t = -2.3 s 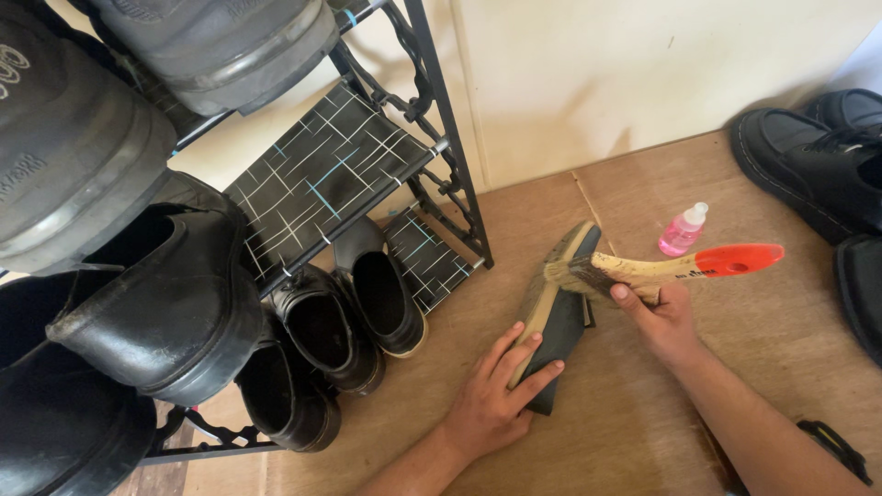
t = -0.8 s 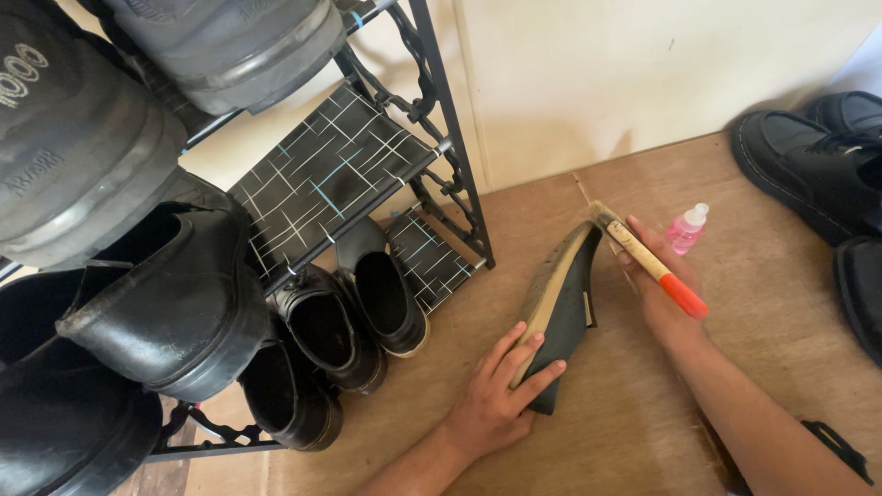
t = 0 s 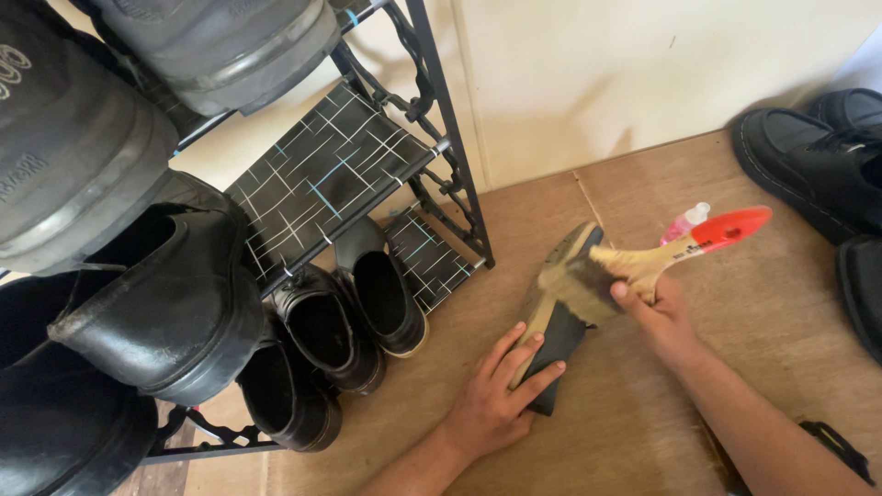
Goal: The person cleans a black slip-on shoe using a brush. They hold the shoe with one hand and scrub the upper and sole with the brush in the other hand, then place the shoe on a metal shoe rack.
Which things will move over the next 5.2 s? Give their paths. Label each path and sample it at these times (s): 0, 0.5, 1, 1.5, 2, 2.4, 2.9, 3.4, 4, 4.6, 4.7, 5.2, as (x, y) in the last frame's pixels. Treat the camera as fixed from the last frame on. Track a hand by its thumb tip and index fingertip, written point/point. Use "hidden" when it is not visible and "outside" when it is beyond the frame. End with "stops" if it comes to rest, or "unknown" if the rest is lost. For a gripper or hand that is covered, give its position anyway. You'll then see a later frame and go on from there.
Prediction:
wooden paintbrush with red-tipped handle: (648, 263) (640, 261) (642, 276) (629, 269) (654, 258) (634, 271) (621, 273) (656, 255) (631, 284) (627, 270) (641, 258) (637, 264)
right hand: (617, 290)/(609, 269) (621, 262)/(624, 226) (606, 288)/(603, 263) (607, 299)/(598, 281) (620, 264)/(624, 237) (614, 276)/(611, 240) (606, 305)/(594, 293) (614, 268)/(615, 244) (601, 286)/(597, 250) (607, 300)/(595, 278) (611, 286)/(604, 265) (622, 262)/(626, 226)

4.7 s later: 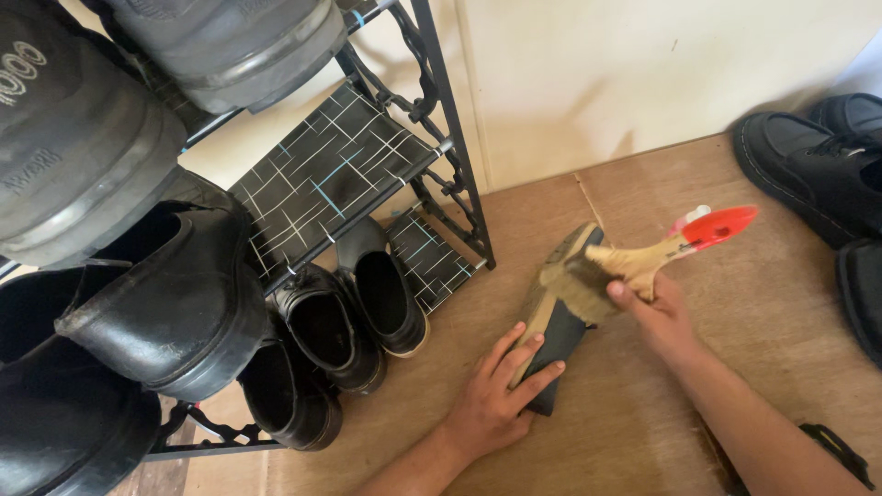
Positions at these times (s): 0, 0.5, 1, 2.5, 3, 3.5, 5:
wooden paintbrush with red-tipped handle: (644, 260) (640, 266) (645, 286) (648, 276) (629, 283) (625, 320) (663, 271)
right hand: (613, 288)/(607, 267) (624, 265)/(629, 229) (606, 292)/(598, 260) (613, 279)/(618, 245) (612, 278)/(611, 241) (586, 309)/(589, 266) (614, 270)/(617, 251)

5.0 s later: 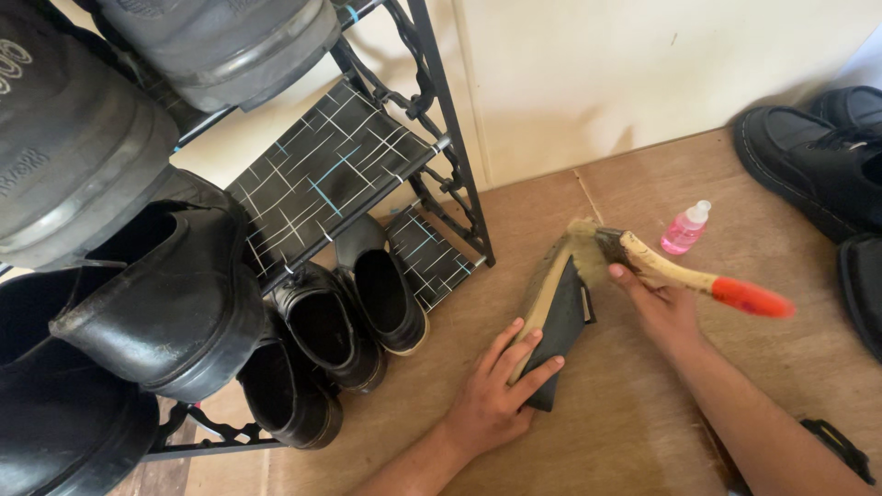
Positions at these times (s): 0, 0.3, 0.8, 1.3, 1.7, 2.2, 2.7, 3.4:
wooden paintbrush with red-tipped handle: (664, 269) (656, 281) (650, 311) (662, 265) (661, 267) (650, 278) (638, 292) (674, 286)
right hand: (615, 268)/(619, 249) (610, 269)/(615, 233) (594, 317)/(585, 286) (610, 280)/(610, 262) (610, 266)/(617, 236) (606, 269)/(612, 232) (600, 286)/(601, 246) (627, 304)/(615, 276)

